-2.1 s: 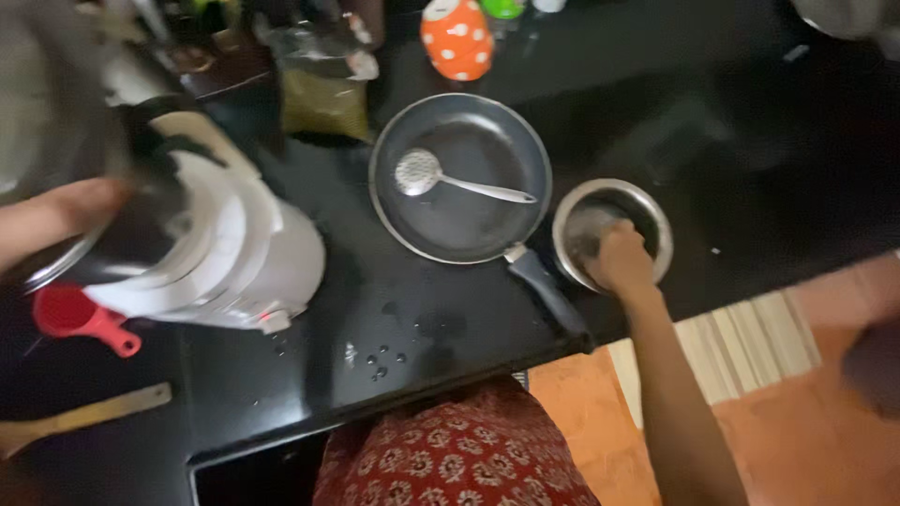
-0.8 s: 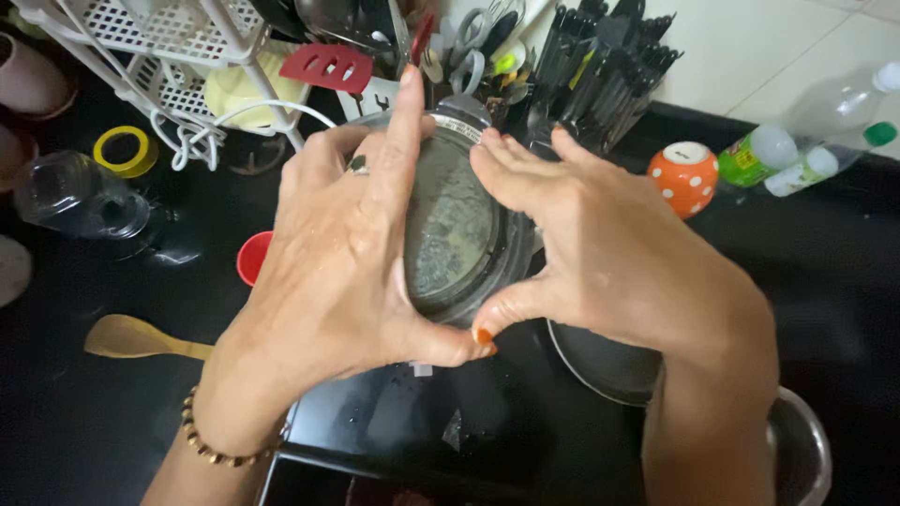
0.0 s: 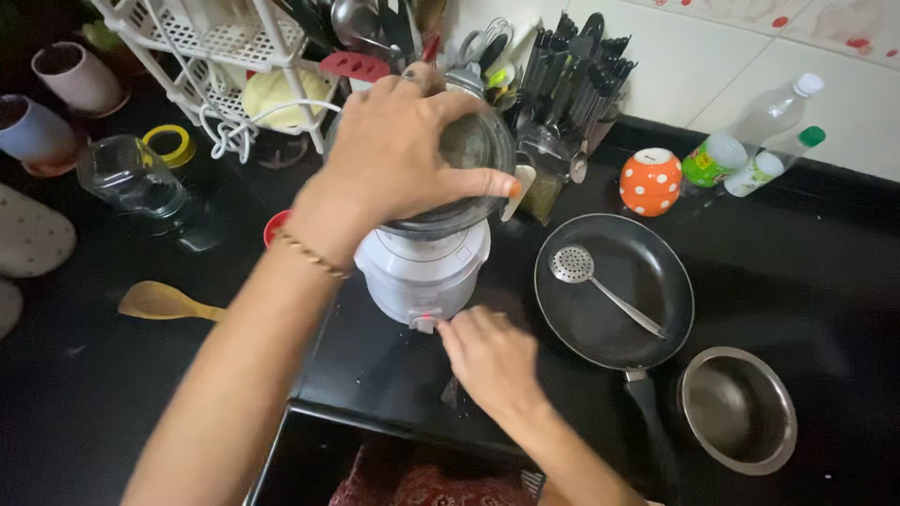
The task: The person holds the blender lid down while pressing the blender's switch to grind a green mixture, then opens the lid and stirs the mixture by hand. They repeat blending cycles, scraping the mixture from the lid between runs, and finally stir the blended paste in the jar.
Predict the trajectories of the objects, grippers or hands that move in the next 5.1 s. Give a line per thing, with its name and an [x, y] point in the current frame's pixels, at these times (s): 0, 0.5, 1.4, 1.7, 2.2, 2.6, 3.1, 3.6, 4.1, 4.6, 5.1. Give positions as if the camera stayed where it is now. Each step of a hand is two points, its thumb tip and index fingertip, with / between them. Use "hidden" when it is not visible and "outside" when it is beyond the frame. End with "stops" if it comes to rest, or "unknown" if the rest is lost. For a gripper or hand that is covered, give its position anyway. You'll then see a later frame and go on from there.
clear domed blender lid: [429, 157] [422, 150] [424, 151] [421, 155] [411, 145] stops
left hand: [504, 200]/[474, 105] [498, 176]/[477, 100] [499, 133]/[472, 102] [390, 28]/[445, 98] [314, 9]/[399, 20] [282, 29]/[401, 26] [285, 27]/[408, 33] [267, 29]/[396, 33] [381, 63]/[397, 35] [419, 87]/[422, 76] [387, 103]/[413, 54]
right hand: [441, 323]/[462, 333] [421, 324]/[433, 335] [418, 351]/[443, 336] [464, 218]/[490, 202] [415, 217]/[485, 57] [420, 221]/[488, 60] [421, 221]/[487, 58] [425, 223]/[488, 55] [421, 231]/[486, 55] stops

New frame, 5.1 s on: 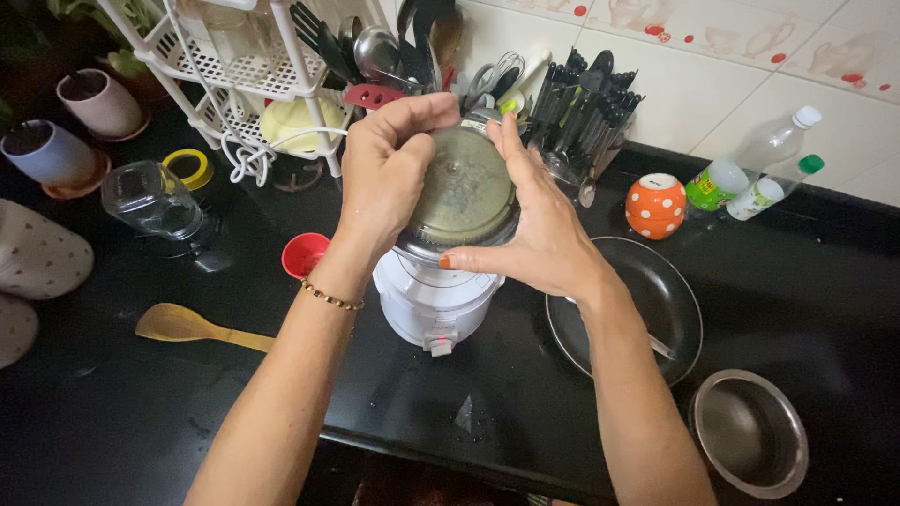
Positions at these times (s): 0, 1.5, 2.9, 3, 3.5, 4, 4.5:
left hand: [423, 145]/[449, 101] [446, 128]/[450, 104] [441, 120]/[450, 96] [444, 127]/[450, 100] [432, 102]/[450, 117] [424, 93]/[450, 115] [402, 76]/[456, 121]
right hand: [452, 265]/[515, 109] [454, 262]/[511, 109] [451, 259]/[511, 113] [452, 259]/[511, 112] [447, 251]/[504, 120] stops

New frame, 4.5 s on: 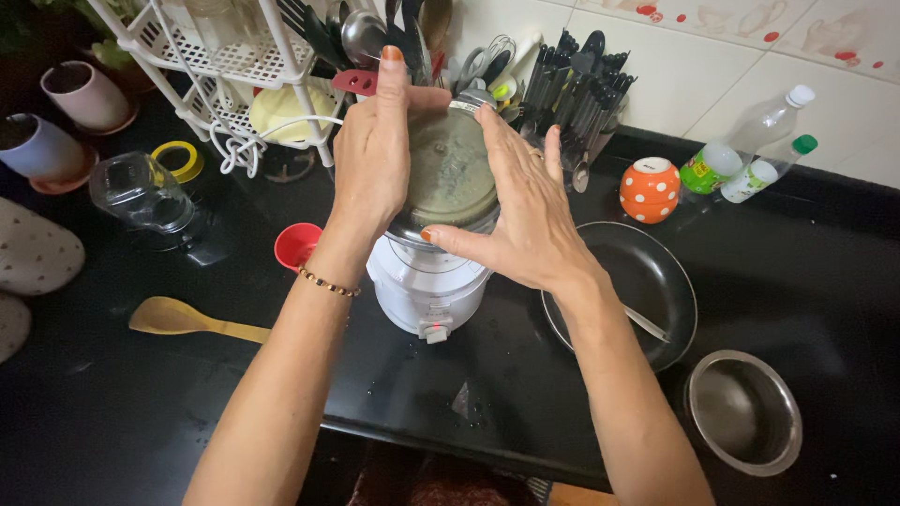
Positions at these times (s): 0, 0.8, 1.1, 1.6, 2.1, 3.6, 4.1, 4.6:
left hand: [382, 52]/[442, 101] [420, 107]/[429, 79] [412, 109]/[425, 78] [419, 102]/[429, 78] [425, 105]/[435, 84] [388, 63]/[443, 91] [368, 49]/[447, 88] [350, 43]/[444, 80]
right hand: [436, 240]/[492, 105] [435, 239]/[491, 103] [430, 242]/[489, 106] [431, 243]/[487, 106] [431, 244]/[493, 103] [444, 224]/[483, 109] [448, 222]/[485, 109] [453, 220]/[492, 106]

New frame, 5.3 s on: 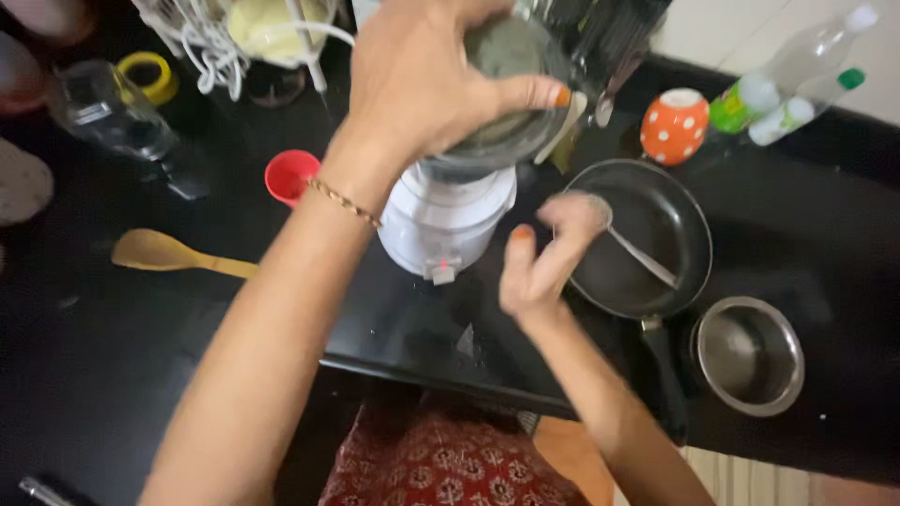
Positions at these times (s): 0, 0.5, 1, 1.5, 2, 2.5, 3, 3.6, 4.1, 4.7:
clear domed blender lid: [478, 87] [479, 90] [481, 94] [482, 97] [484, 97] [462, 100] stops
right hand: [508, 229]/[539, 204] [449, 279]/[439, 291] [439, 288]/[451, 291] [437, 291]/[446, 302] [470, 106]/outside [461, 189]/outside [465, 195]/outside [468, 196]/outside [469, 193]/outside [467, 195]/outside

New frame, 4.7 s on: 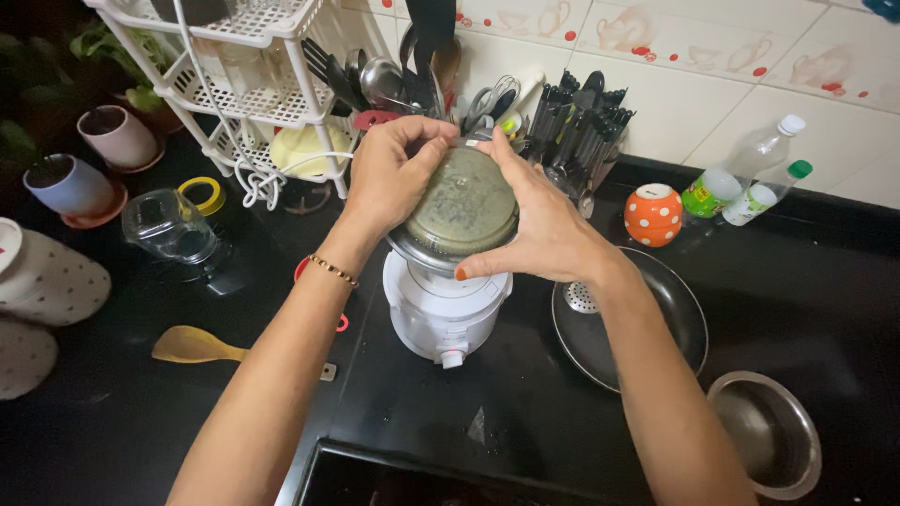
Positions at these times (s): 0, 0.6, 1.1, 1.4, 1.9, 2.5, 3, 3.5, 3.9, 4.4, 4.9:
left hand: [444, 141]/[452, 132] [444, 135]/[448, 134] [445, 132]/[445, 144] [458, 147]/[446, 154] [459, 148]/[440, 150] [454, 148]/[449, 149] [454, 149]/[451, 136] [455, 149]/[450, 132] [455, 150]/[450, 130] [455, 149]/[449, 131] [448, 137]/[448, 139]
right hand: [465, 276]/[503, 127] [464, 275]/[503, 127] [465, 274]/[501, 126] [464, 274]/[498, 128] [463, 275]/[496, 132] [466, 274]/[485, 141] stops

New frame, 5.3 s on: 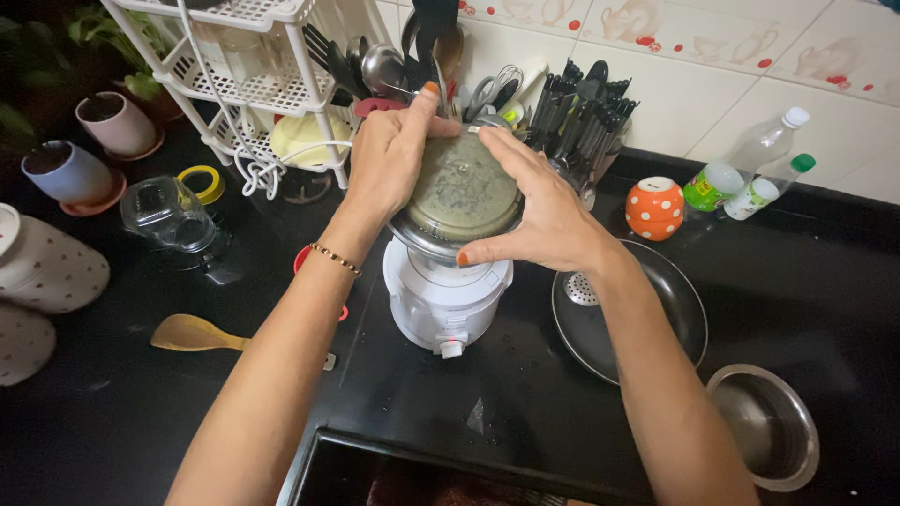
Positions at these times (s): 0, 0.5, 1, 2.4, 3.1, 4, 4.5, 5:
left hand: [428, 92]/[450, 129] [414, 81]/[451, 132] [417, 84]/[451, 131] [449, 142]/[455, 136] [449, 132]/[451, 135] [436, 96]/[455, 133] [466, 147]/[459, 133] [465, 146]/[459, 133]

